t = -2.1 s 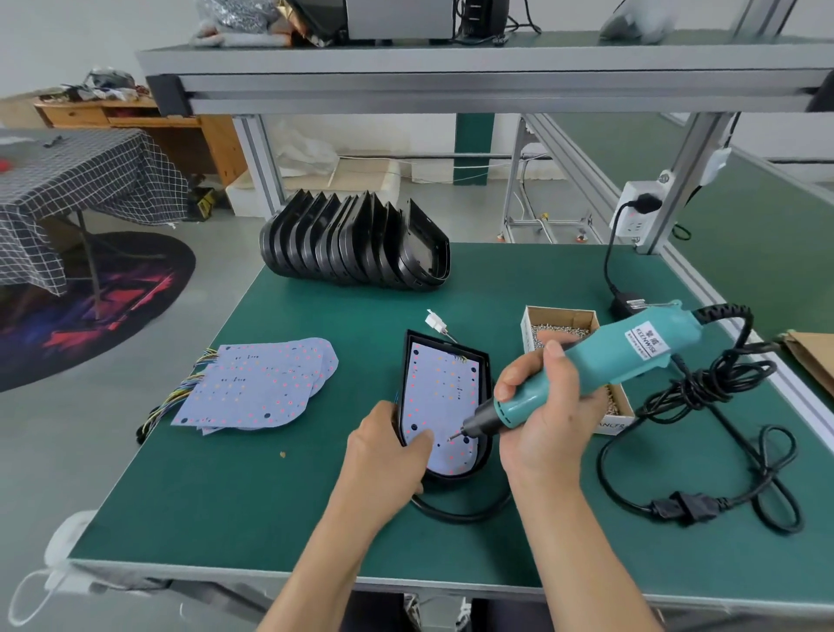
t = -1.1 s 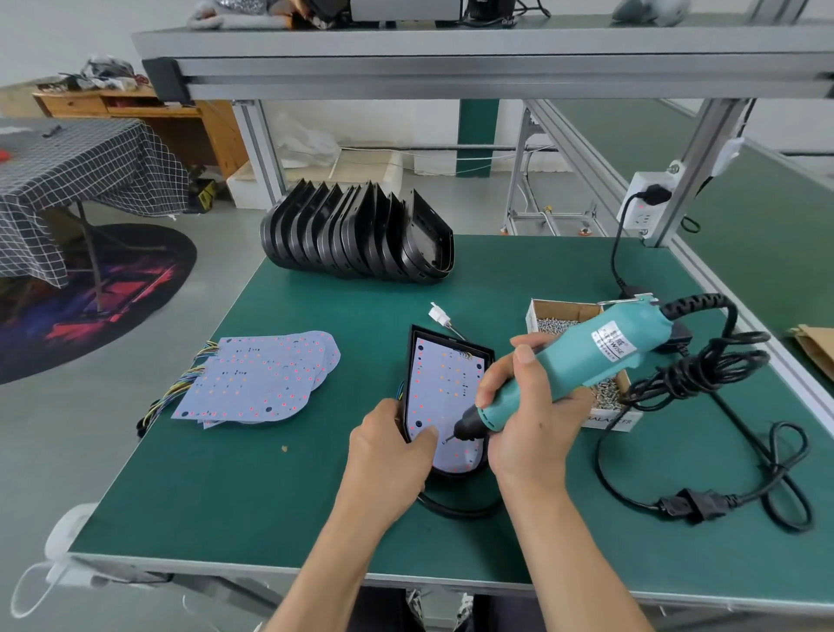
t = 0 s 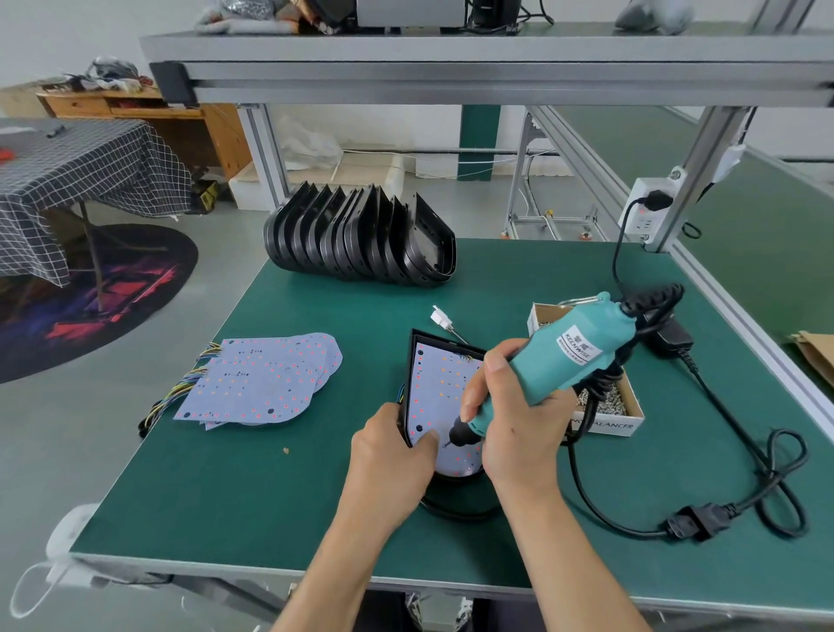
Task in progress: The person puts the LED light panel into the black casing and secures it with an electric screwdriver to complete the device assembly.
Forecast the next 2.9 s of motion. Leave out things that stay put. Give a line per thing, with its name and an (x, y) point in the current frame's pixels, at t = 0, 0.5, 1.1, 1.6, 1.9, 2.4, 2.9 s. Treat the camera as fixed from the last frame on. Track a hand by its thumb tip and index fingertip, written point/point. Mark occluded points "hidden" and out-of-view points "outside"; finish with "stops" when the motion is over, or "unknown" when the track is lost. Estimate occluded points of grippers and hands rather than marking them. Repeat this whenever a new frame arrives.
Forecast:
teal electric screwdriver: (550, 365) (547, 365) (745, 389) (743, 434) (735, 434) (730, 403) (725, 366)
left hand: (427, 431)/(416, 438) (425, 432)/(412, 440) (432, 391)/(399, 410) (575, 382)/(584, 383) (572, 384)/(570, 390) (555, 364)/(555, 393) (493, 397)/(512, 419)
right hand: (491, 355)/(488, 364) (485, 355)/(486, 363) (727, 350)/(689, 333) (740, 394)/(713, 370) (722, 393)/(702, 375) unknown

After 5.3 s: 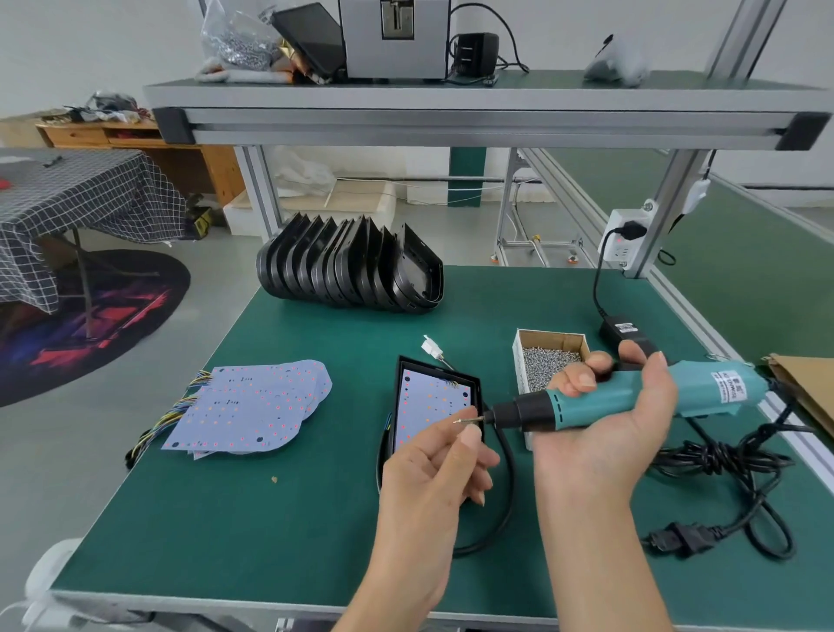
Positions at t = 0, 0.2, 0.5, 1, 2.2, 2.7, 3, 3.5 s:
teal electric screwdriver: hidden hidden hidden (597, 358) (563, 342) (557, 348) stops
black casing with LED panel and cable: (434, 420) (434, 420) (439, 432) (437, 437) (440, 454) stops
small silver screw: (460, 421) (456, 414) (449, 405) (441, 391) (410, 397) (407, 401) stops
left hand: (472, 435)/(483, 416) (412, 414)/(402, 407) (437, 392)/(394, 394) (425, 395)/(400, 397) (425, 403)/(416, 400) (424, 408)/(414, 404) stops

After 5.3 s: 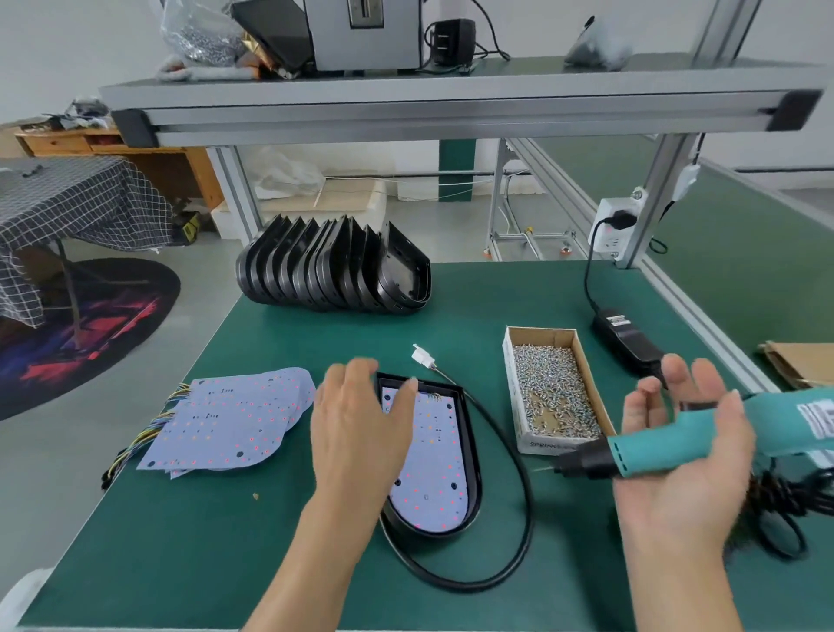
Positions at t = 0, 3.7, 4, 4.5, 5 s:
teal electric screwdriver: (710, 435) (652, 369) (590, 357) (579, 359) (578, 356)
left hand: (409, 379)/(382, 370) (382, 396)/(346, 391) (415, 427)/(384, 434) (409, 427)/(387, 436) (410, 421)/(385, 430)
right hand: (727, 391)/(700, 364) (633, 337)/(610, 342) (575, 328)/(562, 336) (558, 330)/(551, 338) (555, 328)/(547, 338)

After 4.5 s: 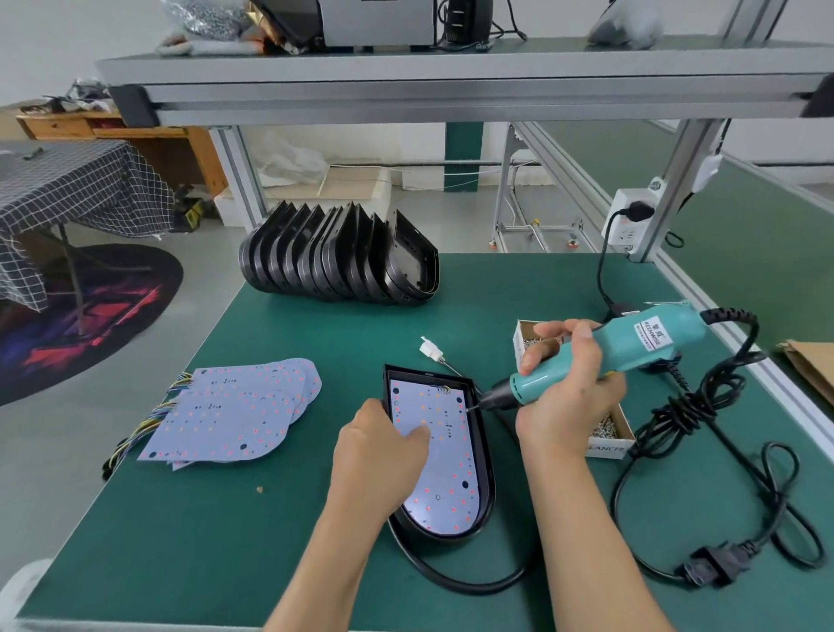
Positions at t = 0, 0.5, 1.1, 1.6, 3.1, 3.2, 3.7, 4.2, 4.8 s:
teal electric screwdriver: (599, 356) (600, 353) (598, 352) (603, 352) (606, 353) (606, 353) (650, 353) (577, 412) (583, 387)
black casing with LED panel and cable: (438, 451) (442, 450) (444, 448) (446, 449) (445, 451) (445, 450) (433, 460) (364, 438) (384, 444)
left hand: (417, 422)/(395, 431) (419, 416)/(393, 425) (421, 417)/(397, 421) (422, 418)/(401, 421) (426, 417)/(402, 423) (424, 417)/(401, 423) (414, 426)/(393, 433) (351, 411)/(341, 408) (365, 407)/(355, 398)
right hand: (578, 325)/(571, 334) (575, 323)/(568, 333) (571, 323)/(564, 332) (572, 322)/(573, 330) (570, 326)/(577, 331) (575, 322)/(574, 330) (604, 310)/(595, 325) (550, 429)/(567, 450) (574, 408)/(601, 401)

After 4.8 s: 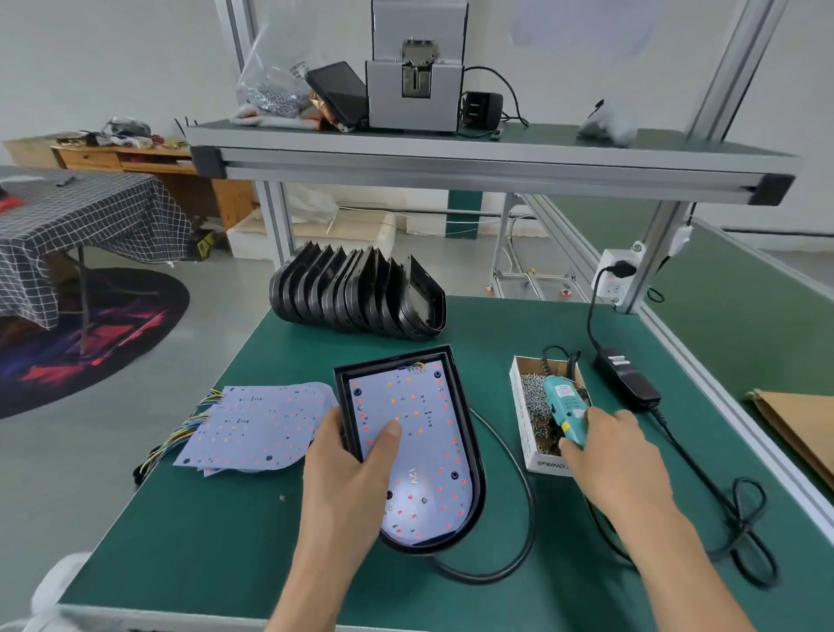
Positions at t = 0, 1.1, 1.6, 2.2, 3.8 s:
teal electric screwdriver: (573, 417) hidden hidden hidden (580, 435)
black casing with LED panel and cable: (412, 447) (508, 444) (605, 321) (499, 421) (323, 361)
left hand: (390, 422)/(384, 412) (405, 403)/(444, 376) (498, 505)/(492, 525) (505, 486)/(480, 410) (329, 407)/(333, 384)
right hand: (566, 437)/(589, 432) (518, 415)/(518, 390) (610, 319)/(558, 309) (545, 367)/(515, 365) (432, 514)/(437, 500)

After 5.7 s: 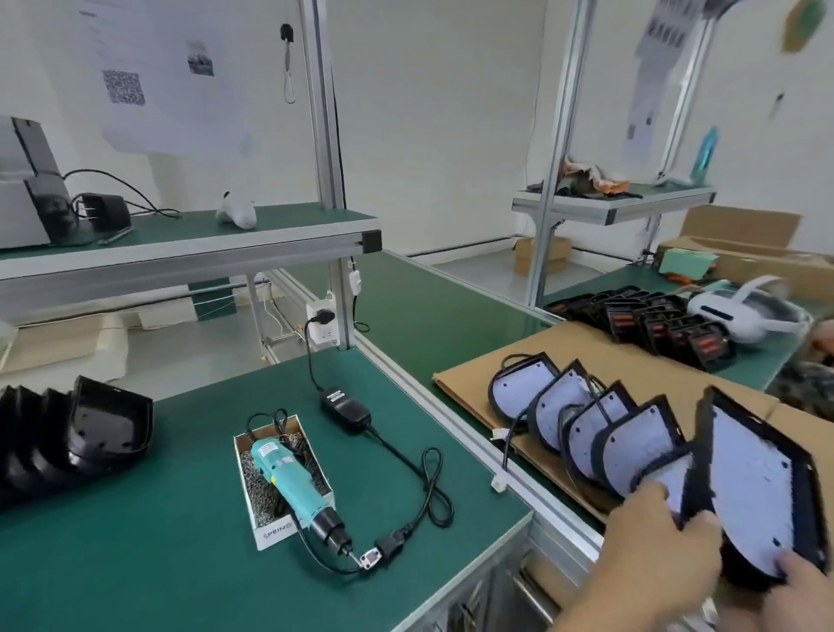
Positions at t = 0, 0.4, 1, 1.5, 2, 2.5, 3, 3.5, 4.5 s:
empty black casing: (110, 424) (110, 424) (110, 424) (110, 424) (110, 424) (110, 424) (115, 413) (121, 526) (126, 619)

